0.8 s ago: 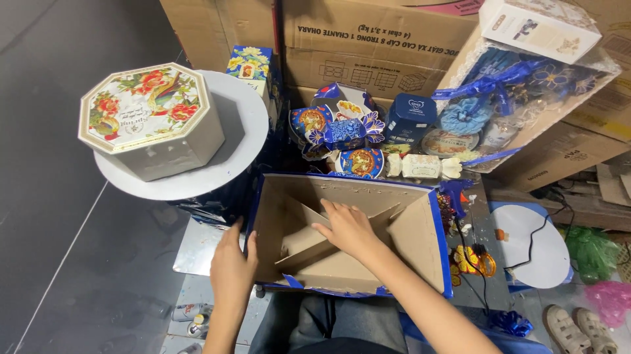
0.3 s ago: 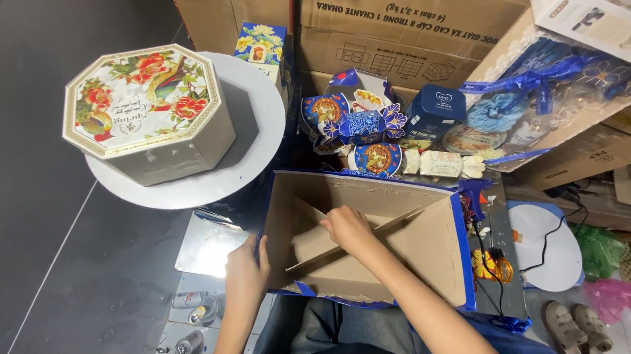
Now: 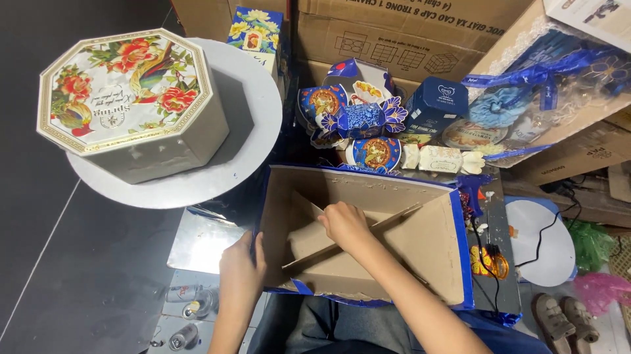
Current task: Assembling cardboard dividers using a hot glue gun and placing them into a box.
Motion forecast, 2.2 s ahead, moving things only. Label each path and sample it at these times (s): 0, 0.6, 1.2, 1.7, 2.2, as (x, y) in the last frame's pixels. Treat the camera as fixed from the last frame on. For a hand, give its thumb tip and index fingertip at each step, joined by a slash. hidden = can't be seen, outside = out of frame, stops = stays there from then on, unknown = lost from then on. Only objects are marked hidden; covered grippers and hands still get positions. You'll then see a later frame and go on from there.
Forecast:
right hand: (321, 218)/(336, 230) (321, 223)/(334, 220) (312, 264)/(314, 265) (316, 259)/(312, 267) (320, 260)/(317, 269)

